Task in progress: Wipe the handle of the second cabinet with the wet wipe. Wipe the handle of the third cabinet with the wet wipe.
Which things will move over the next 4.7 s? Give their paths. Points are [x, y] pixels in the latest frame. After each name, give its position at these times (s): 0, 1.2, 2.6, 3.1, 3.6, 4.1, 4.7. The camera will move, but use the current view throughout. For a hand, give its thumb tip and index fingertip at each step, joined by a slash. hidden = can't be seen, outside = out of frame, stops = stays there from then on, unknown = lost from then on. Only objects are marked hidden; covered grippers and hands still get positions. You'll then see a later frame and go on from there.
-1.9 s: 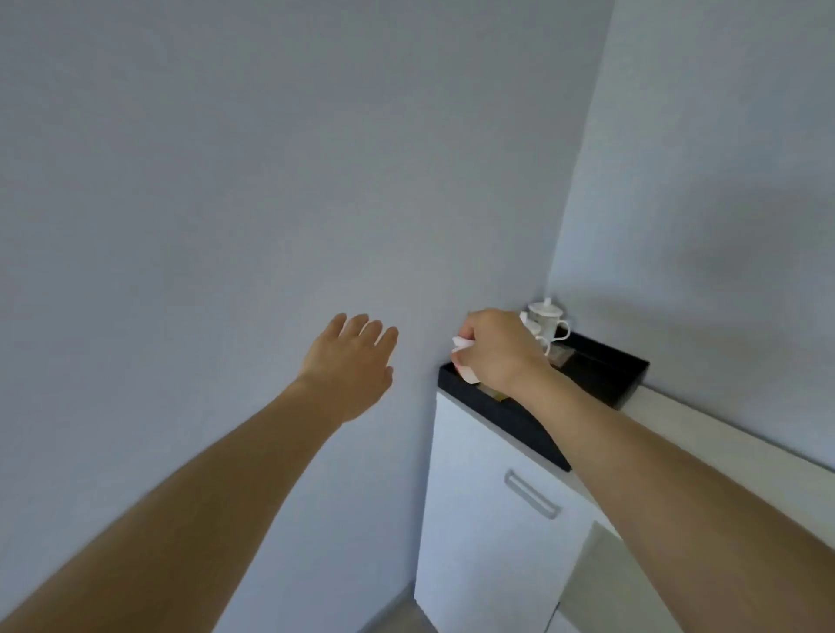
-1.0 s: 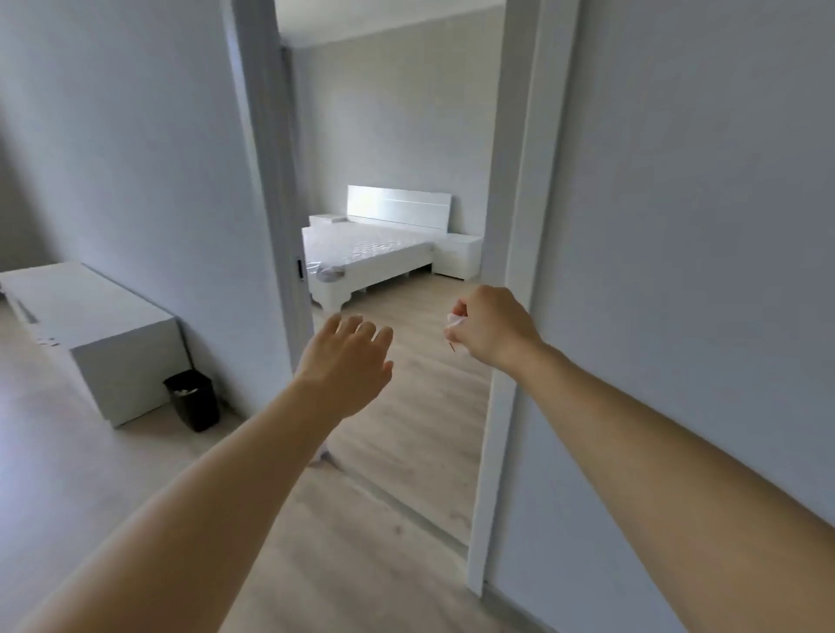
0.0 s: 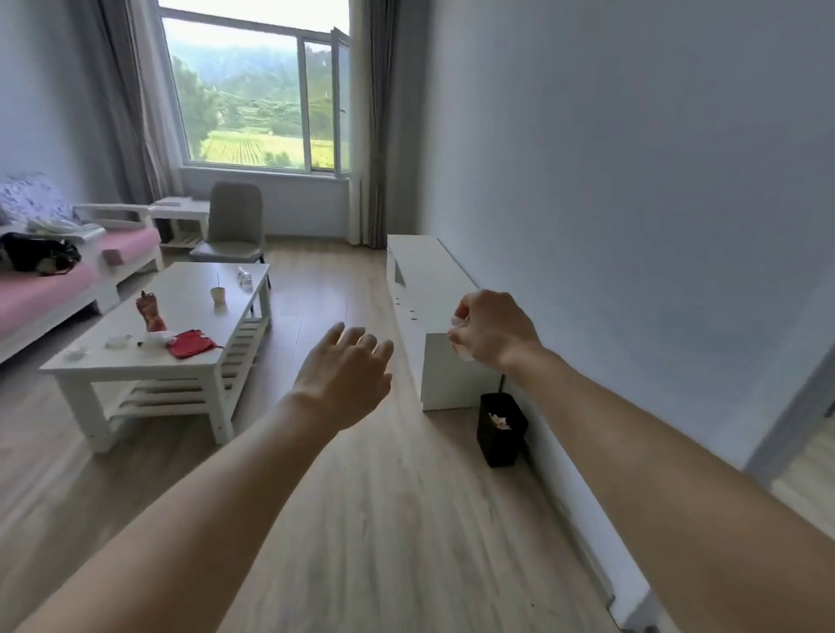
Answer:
crumpled white wet wipe: [458, 322] [361, 207] [410, 297] [409, 304] [410, 317] stops
left hand: [395, 366]/[390, 336] [341, 209]/[345, 201] [401, 305]/[410, 295] [413, 320]/[417, 308] stops
right hand: [455, 327]/[457, 324] [361, 205]/[361, 204] [411, 295]/[413, 296] [411, 300]/[411, 299] [411, 315]/[412, 314] stops

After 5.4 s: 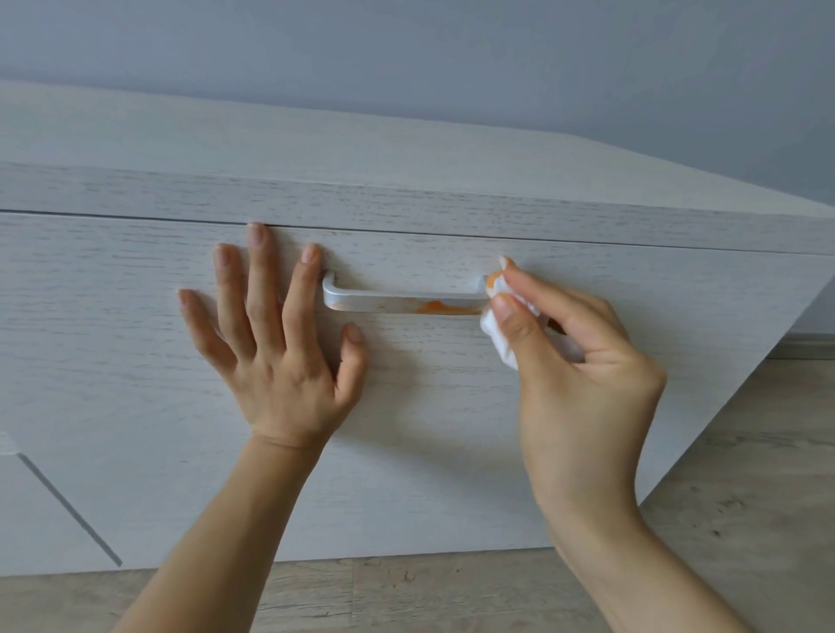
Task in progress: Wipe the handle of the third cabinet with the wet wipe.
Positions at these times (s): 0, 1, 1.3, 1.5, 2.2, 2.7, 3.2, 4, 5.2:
crumpled white wet wipe: [510, 317] [505, 306] [501, 298] [507, 296] [508, 306] [501, 299] [494, 299] [481, 297] [456, 299]
right hand: [502, 300]/[512, 272] [486, 303]/[515, 261] [497, 281]/[519, 244] [514, 282]/[519, 243] [495, 288]/[511, 260] [497, 295]/[510, 257] [501, 285]/[502, 261] [494, 280]/[491, 263] [463, 287]/[456, 261]

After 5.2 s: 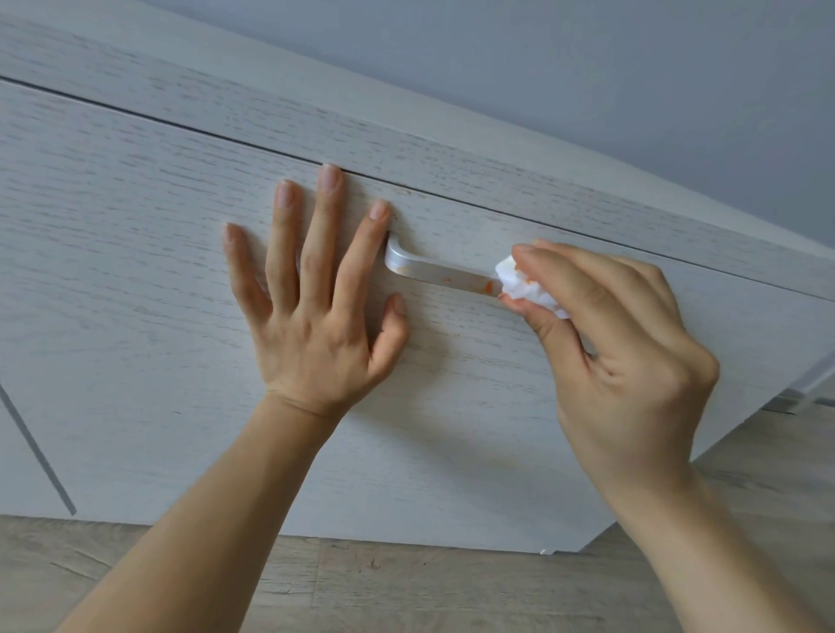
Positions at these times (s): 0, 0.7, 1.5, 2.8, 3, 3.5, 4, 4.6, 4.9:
crumpled white wet wipe: [526, 286] [509, 283] [495, 280] [498, 265] [472, 264] [446, 258] [469, 264] [413, 250] [419, 244]
left hand: [392, 279]/[367, 193] [363, 280]/[368, 189] [371, 283]/[367, 189] [361, 294]/[359, 200] [363, 292]/[361, 199] [331, 302]/[330, 217] [337, 295]/[331, 217] stops
right hand: [536, 274]/[535, 246] [511, 275]/[519, 238] [507, 267]/[506, 239] [483, 271]/[501, 242] [468, 273]/[483, 242] [442, 265]/[458, 237] [446, 266]/[466, 235] [399, 248]/[423, 239] [396, 234]/[431, 235]

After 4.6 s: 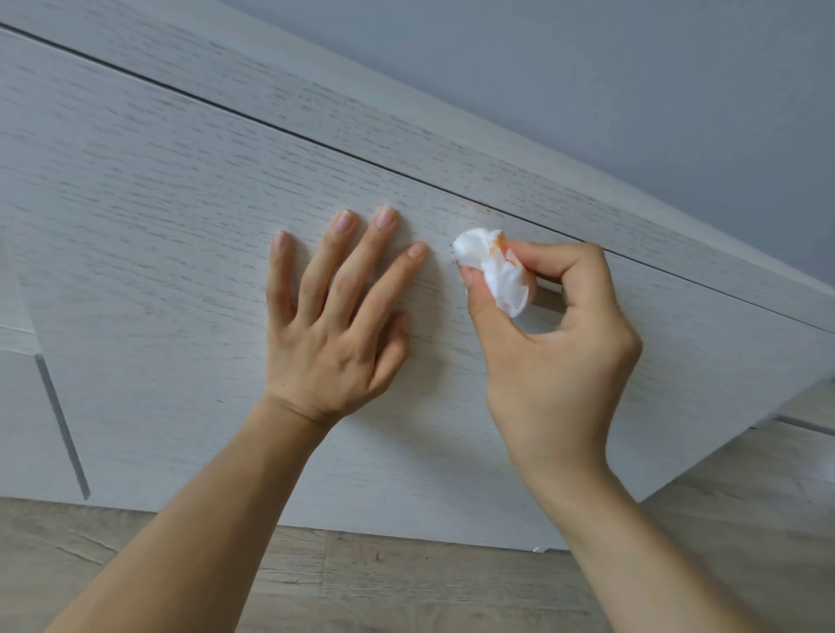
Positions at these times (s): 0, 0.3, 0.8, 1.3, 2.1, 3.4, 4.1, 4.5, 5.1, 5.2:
crumpled white wet wipe: [493, 266] [508, 263] [504, 274] [652, 316] [420, 325] outside outside outside outside outside
left hand: [399, 301]/[406, 227] [398, 301]/[407, 228] [397, 299]/[406, 228] [404, 309]/[418, 229] [284, 336]/[275, 242] outside outside outside outside outside
right hand: [478, 263]/[506, 257] [484, 251]/[522, 256] [494, 263]/[524, 277] [635, 307]/[646, 308] [398, 315]/[409, 304] outside outside outside outside outside

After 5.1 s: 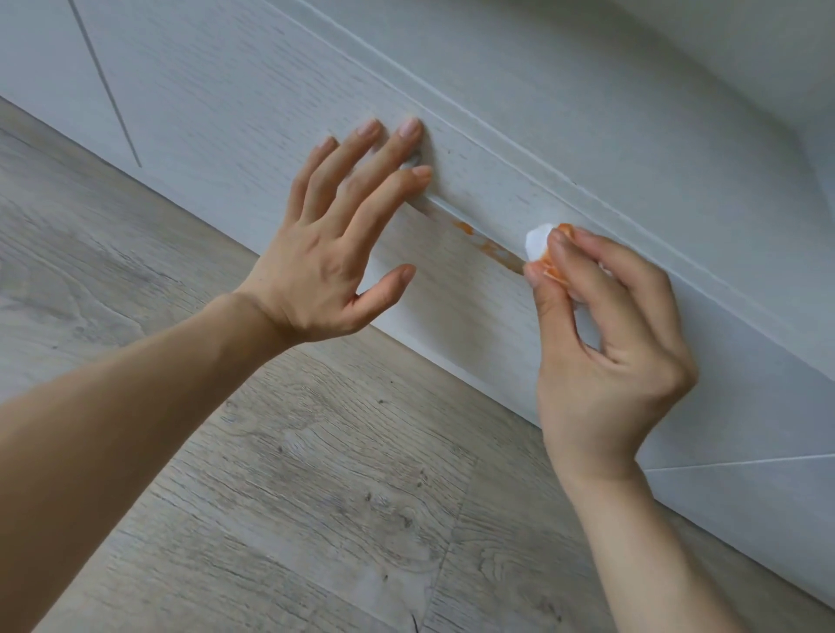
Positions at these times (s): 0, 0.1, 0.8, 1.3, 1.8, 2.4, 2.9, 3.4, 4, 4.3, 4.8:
crumpled white wet wipe: [547, 252] [536, 257] [507, 271] [558, 267] [491, 248] [490, 244] [488, 238] [491, 240] [449, 204] [445, 202] [420, 185]
left hand: [414, 251]/[417, 154] [415, 251]/[419, 154] [418, 248]/[416, 153] [411, 250]/[417, 150] [405, 249]/[418, 147] [400, 246]/[413, 144] [404, 248]/[418, 146] [396, 238]/[396, 129] [400, 236]/[378, 124] [420, 234]/[380, 118] [411, 209]/[341, 96]
right hand: [555, 258]/[579, 232] [542, 265]/[564, 241] [519, 266]/[515, 252] [545, 277]/[576, 245] [499, 240]/[504, 228] [504, 222]/[512, 205] [488, 223]/[494, 202] [483, 230]/[495, 202] [432, 195]/[452, 169] [430, 192]/[449, 173] [401, 178]/[417, 152]

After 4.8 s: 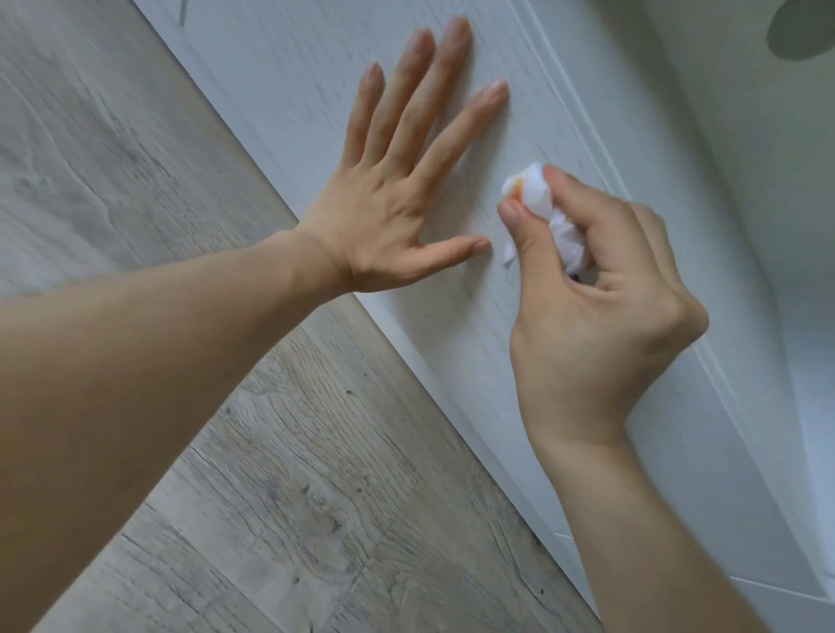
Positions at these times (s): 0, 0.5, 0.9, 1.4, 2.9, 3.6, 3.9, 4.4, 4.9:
crumpled white wet wipe: [544, 213] [577, 249] [536, 222] [559, 211] [610, 352] [547, 44] hidden hidden hidden
left hand: [491, 222]/[474, 74] [479, 222]/[473, 77] [483, 221]/[477, 82] [468, 218]/[473, 83] [486, 253]/[519, 80] [342, 104]/outside unknown
right hand: [531, 197]/[557, 178] [564, 205]/[582, 210] [534, 184]/[527, 210] [542, 161]/[544, 192] [621, 338]/[587, 339] outside unknown

